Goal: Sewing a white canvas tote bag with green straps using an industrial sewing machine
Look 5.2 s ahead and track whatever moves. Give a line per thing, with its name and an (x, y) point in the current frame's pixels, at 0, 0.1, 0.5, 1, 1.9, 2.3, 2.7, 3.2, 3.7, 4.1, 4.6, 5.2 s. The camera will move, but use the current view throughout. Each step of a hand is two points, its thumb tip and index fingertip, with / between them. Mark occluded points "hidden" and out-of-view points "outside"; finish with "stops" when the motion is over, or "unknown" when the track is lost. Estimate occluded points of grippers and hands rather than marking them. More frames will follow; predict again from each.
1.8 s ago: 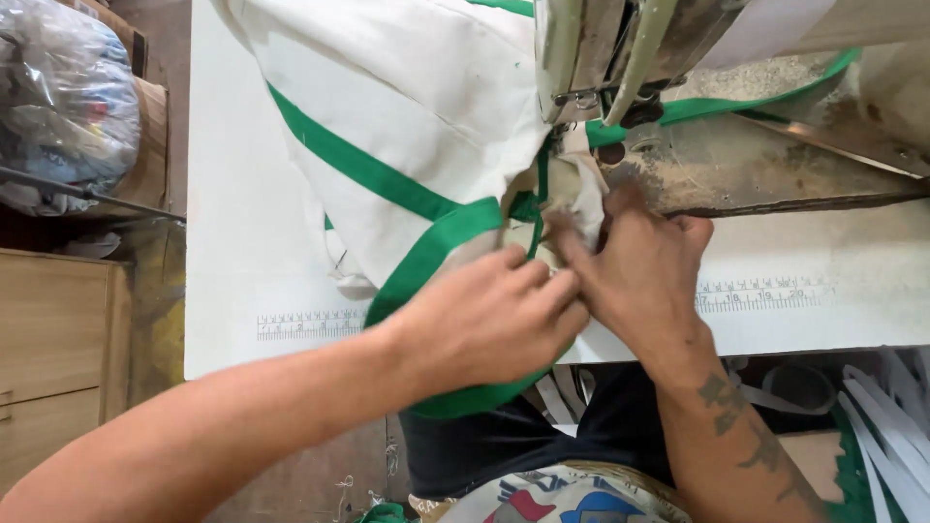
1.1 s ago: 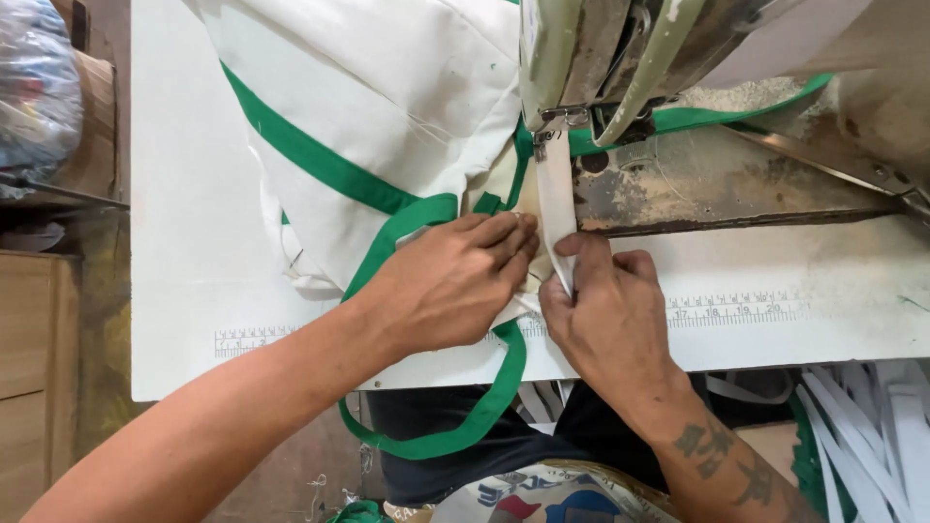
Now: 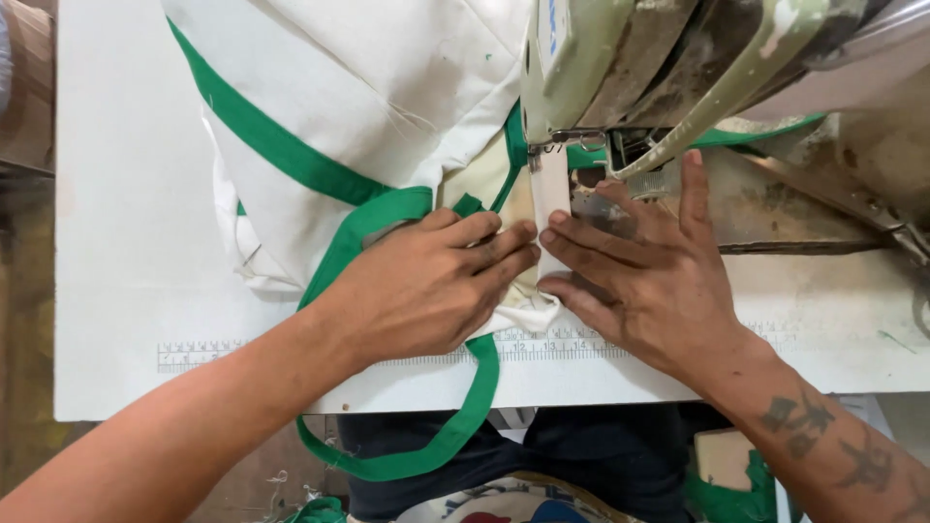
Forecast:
white canvas tote bag with green straps: (371, 153) (370, 144) (365, 111) (375, 107) (312, 165) (315, 178) (327, 199) (314, 166) (309, 154) (300, 139) (307, 215) (324, 197)
left hand: (507, 295)/(536, 243) (506, 283)/(535, 235) (497, 248)/(527, 199) (365, 272)/(415, 256) (533, 293)/(512, 267) (499, 349)/(520, 288) (562, 393)/(532, 420) (545, 384)/(520, 247) (556, 368)/(527, 236) (551, 330)/(533, 205) (563, 403)/(552, 404) (547, 297)/(558, 207)
right hand: (542, 283)/(540, 235) (542, 275)/(538, 222) (537, 234)/(538, 184) (558, 213)/(551, 158) (556, 294)/(541, 255) (578, 278)/(548, 243) (554, 295)/(530, 263) (555, 303)/(533, 274) (568, 290)/(539, 264) (559, 263)/(537, 234) (558, 307)/(544, 273) (575, 311)/(549, 284)

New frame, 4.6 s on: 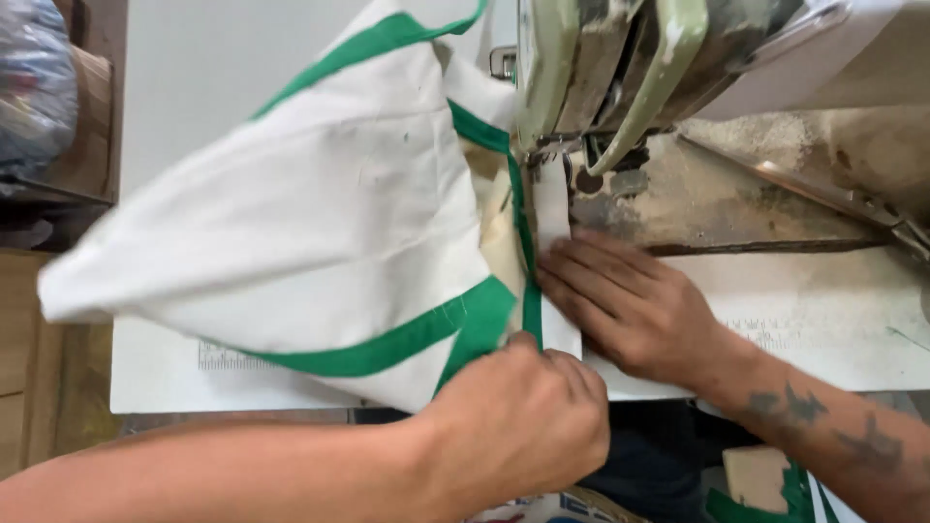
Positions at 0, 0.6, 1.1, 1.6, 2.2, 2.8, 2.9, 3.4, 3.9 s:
white canvas tote bag with green straps: (327, 218) (342, 202) (339, 204) (324, 202) (325, 192) (358, 242) (346, 236) (340, 222) (331, 220)
left hand: (560, 389)/(550, 390) (544, 291)/(552, 209) (527, 292)/(535, 227) (518, 288)/(532, 236) (553, 339)/(524, 241) (566, 359)/(568, 367) (584, 342)/(569, 354) (571, 344)/(503, 271) (573, 350)/(514, 272)
right hand: (553, 299)/(539, 268) (570, 304)/(546, 280) (569, 262)/(552, 221) (552, 260)/(544, 200) (564, 229)/(568, 164) (667, 276)/(605, 231) (573, 309)/(546, 254) (564, 260)/(551, 213) (544, 273)/(545, 188)

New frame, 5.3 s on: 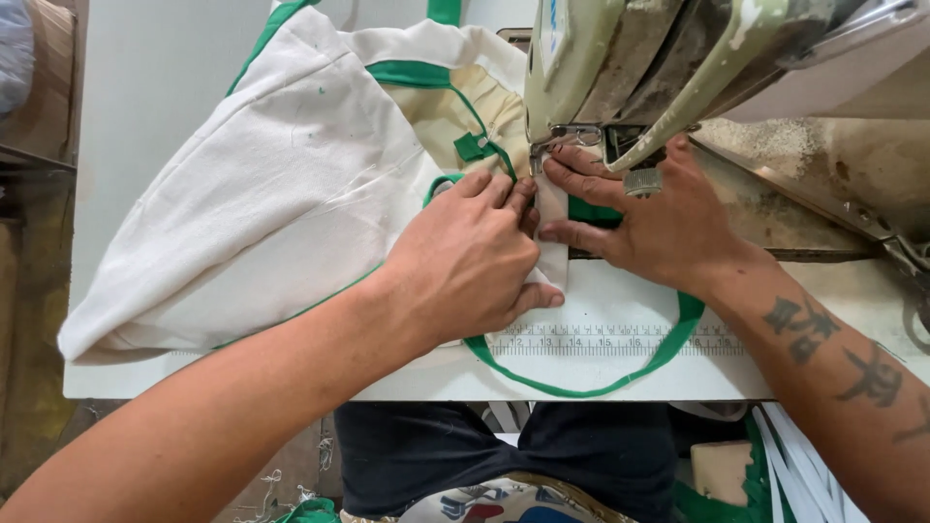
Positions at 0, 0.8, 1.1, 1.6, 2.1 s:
white canvas tote bag with green straps: (320, 196) (308, 184) (315, 188) (315, 184) (315, 163)
left hand: (567, 299)/(519, 229) (558, 293)/(499, 228) (562, 298)/(501, 239) (555, 279)/(524, 211) (553, 266)/(542, 191)
right hand: (564, 236)/(545, 179) (552, 258)/(554, 150) (547, 255)/(549, 153) (550, 235)/(553, 144) outside

